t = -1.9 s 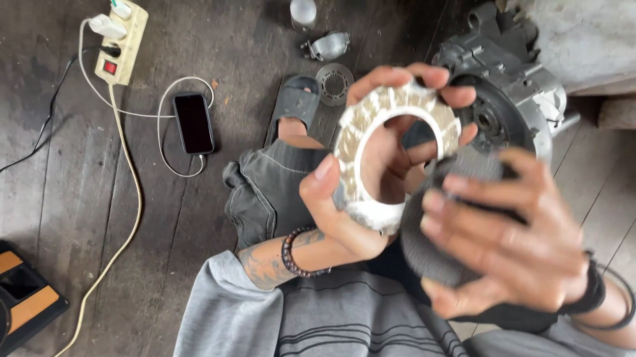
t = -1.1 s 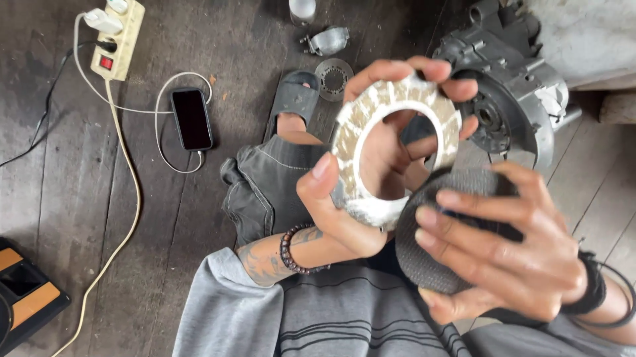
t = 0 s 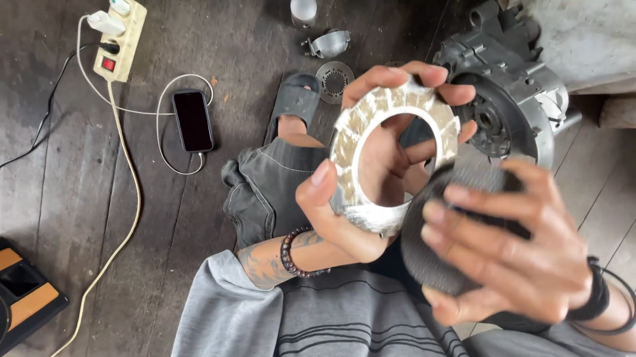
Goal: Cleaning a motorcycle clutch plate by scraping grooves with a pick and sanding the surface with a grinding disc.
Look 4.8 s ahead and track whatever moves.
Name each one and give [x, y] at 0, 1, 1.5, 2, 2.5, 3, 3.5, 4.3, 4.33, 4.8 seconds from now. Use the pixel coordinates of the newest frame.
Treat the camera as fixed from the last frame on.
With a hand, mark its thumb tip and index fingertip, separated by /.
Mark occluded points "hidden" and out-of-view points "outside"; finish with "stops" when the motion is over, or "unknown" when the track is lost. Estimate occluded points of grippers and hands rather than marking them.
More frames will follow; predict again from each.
ring-shaped clutch plate: [395, 157] [397, 153] [397, 154] [385, 158] [401, 154] [394, 154] [398, 176] stops
dark grinding disc with blue label: [465, 228] [471, 236] [473, 231] [450, 236] [454, 258] [442, 260] [448, 270] [447, 267] [454, 255] [447, 255]
left hand: [336, 171]/[398, 69] [334, 168]/[396, 62] [332, 172]/[401, 71] [316, 158]/[382, 70] [327, 145]/[407, 54] [319, 146]/[400, 62] [323, 177]/[406, 69] [318, 182]/[400, 82] [317, 177]/[399, 80] [321, 178]/[405, 74]
right hand: [427, 275]/[432, 227] [430, 283]/[434, 236] [433, 292]/[437, 239] [421, 285]/[422, 234] [419, 299]/[424, 246] [403, 299]/[412, 250] [419, 313]/[420, 258] [423, 314]/[421, 260] [425, 302]/[428, 247] [420, 300]/[420, 245]

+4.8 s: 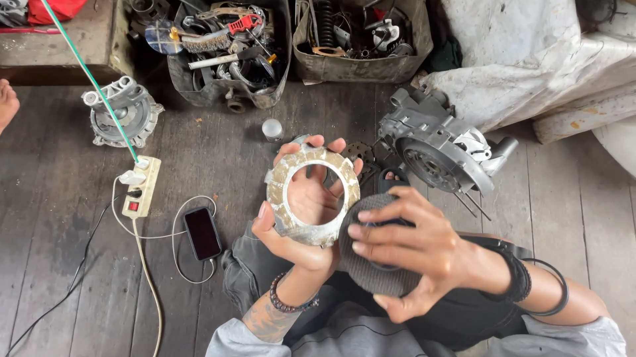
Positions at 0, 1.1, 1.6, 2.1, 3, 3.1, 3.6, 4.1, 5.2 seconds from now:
dark grinding disc with blue label: [382, 245] [385, 236] [388, 241] [390, 247] [396, 218] [388, 241] [392, 236] [398, 227] [398, 226]
right hand: [381, 289]/[360, 243] [381, 284]/[362, 237] [380, 285]/[366, 239] [380, 289]/[367, 245] [378, 275]/[366, 227] [380, 281]/[367, 234] stops

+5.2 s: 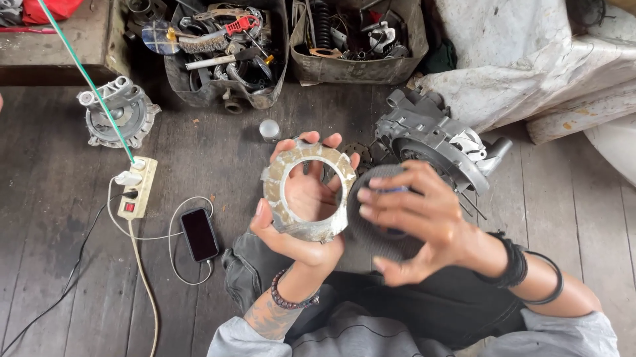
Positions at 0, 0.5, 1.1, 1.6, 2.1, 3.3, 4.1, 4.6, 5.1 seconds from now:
ring-shaped clutch plate: [310, 190] [307, 190] [307, 190] [306, 190] [299, 192] [324, 152] [322, 177] [344, 162] [326, 168]
dark grinding disc with blue label: [389, 213] [385, 226] [386, 217] [384, 226] [389, 229] [453, 160] [393, 197] [427, 194] [402, 207]
left hand: [264, 203]/[287, 140] [264, 204]/[286, 139] [266, 203]/[284, 141] [264, 205]/[284, 140] [265, 213]/[277, 147] [296, 175]/[311, 101] [310, 198]/[307, 144] [312, 186]/[310, 136] [316, 185]/[319, 139]
right hand: [375, 269]/[362, 223] [376, 273]/[363, 229] [375, 268]/[361, 224] [376, 271]/[361, 228] [380, 278]/[366, 234] [447, 218]/[442, 154] [383, 248]/[368, 221] [417, 245]/[409, 209] [390, 253]/[381, 228]

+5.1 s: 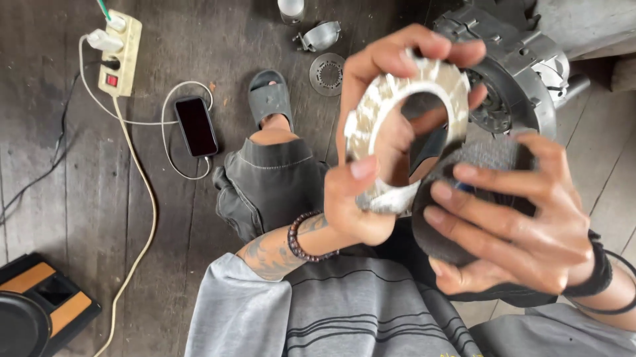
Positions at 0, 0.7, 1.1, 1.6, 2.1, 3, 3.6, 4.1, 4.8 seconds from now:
ring-shaped clutch plate: [407, 135] [431, 150] [434, 144] [436, 149] [454, 158] [451, 156] [434, 149] [485, 134] [418, 31]
dark grinding disc with blue label: [475, 201] [478, 213] [489, 216] [480, 220] [472, 227] [468, 230] [564, 196] [504, 120] [386, 125]
left hand: [381, 164]/[411, 69] [427, 165]/[438, 82] [401, 159]/[458, 80] [411, 156]/[459, 74] [443, 138]/[512, 108] [444, 140]/[506, 105] [403, 157]/[482, 63] [490, 144]/[541, 61] [394, 17]/outside
right hand: [430, 252]/[431, 216] [429, 256]/[431, 227] [443, 252]/[439, 231] [431, 260]/[431, 232] [437, 251]/[430, 228] [436, 260]/[429, 237] [567, 241]/[569, 146] [504, 143]/[478, 97] [360, 128]/[374, 105]

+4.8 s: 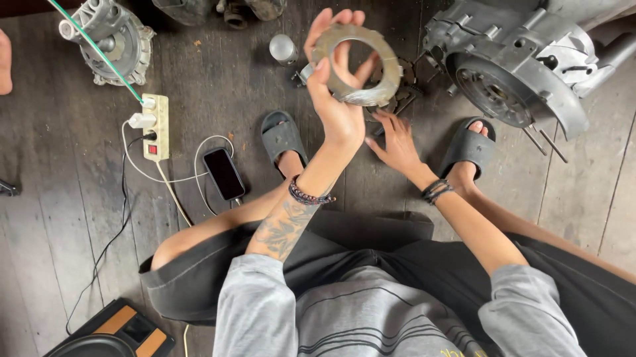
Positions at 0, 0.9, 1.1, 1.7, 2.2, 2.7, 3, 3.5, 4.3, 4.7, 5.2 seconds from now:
ring-shaped clutch plate: [357, 65] [318, 98] [332, 109] [323, 108] [350, 108] [357, 116] [349, 117] [351, 124] [320, 124] [323, 127] [327, 127]
dark grinding disc with blue label: [386, 139] [393, 127] stops
small black-handled brush: hidden hidden hidden [389, 117] [397, 143] [376, 169] [380, 162] [391, 147] [398, 138] [417, 113] hidden
left hand: [328, 63]/[327, 16] [278, 100]/[301, 49] [290, 106]/[318, 63] [298, 115]/[307, 61] [348, 118]/[351, 69] [342, 124]/[351, 71] [335, 131]/[343, 75] [341, 138]/[350, 84] [303, 141]/[308, 82] [280, 138]/[326, 64] [270, 122]/[341, 72]
right hand: [370, 143]/[378, 117] [382, 99]/[386, 79] [385, 101]/[383, 88] [394, 110]/[399, 107] [411, 166]/[408, 171] [399, 177]/[396, 175] [401, 174]/[396, 173] [403, 165]/[400, 166] [414, 162]/[408, 158] [409, 131]/[416, 121] [403, 140]/[408, 123]

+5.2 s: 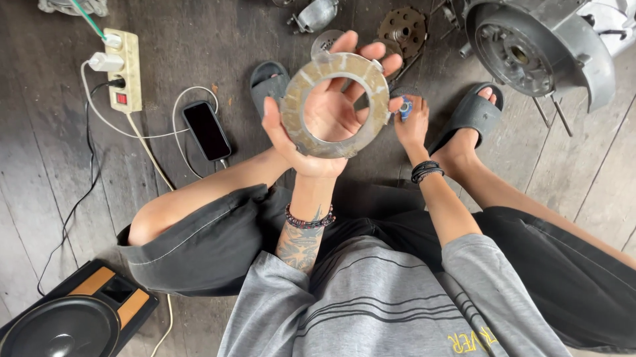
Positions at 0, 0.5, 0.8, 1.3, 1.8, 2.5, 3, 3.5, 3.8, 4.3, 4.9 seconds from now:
ring-shaped clutch plate: [336, 106] [328, 109] [335, 109] [354, 114] [327, 133] [491, 87] [472, 68] [477, 108] [469, 100] [489, 108] [465, 107]
dark grinding disc with blue label: [402, 107] [400, 107] [399, 107] [485, 73] hidden hidden hidden hidden hidden hidden hidden
left hand: [269, 99]/[355, 38] [263, 105]/[336, 43] [270, 105]/[341, 44] [282, 104]/[365, 31] [258, 145]/[299, 58] [423, 27]/outside [402, 12]/outside [412, 33]/outside [401, 41]/outside [430, 62]/[569, 2] [382, 48]/outside
right hand: [399, 115]/[406, 97] [389, 126]/[408, 92] [387, 121]/[408, 88] [534, 53]/[467, 1] [550, 207]/[427, 107] [518, 222]/[492, 166] [500, 242]/[470, 189] [494, 241]/[475, 184] [496, 250]/[470, 196] [498, 247]/[480, 187] [498, 233]/[483, 179]

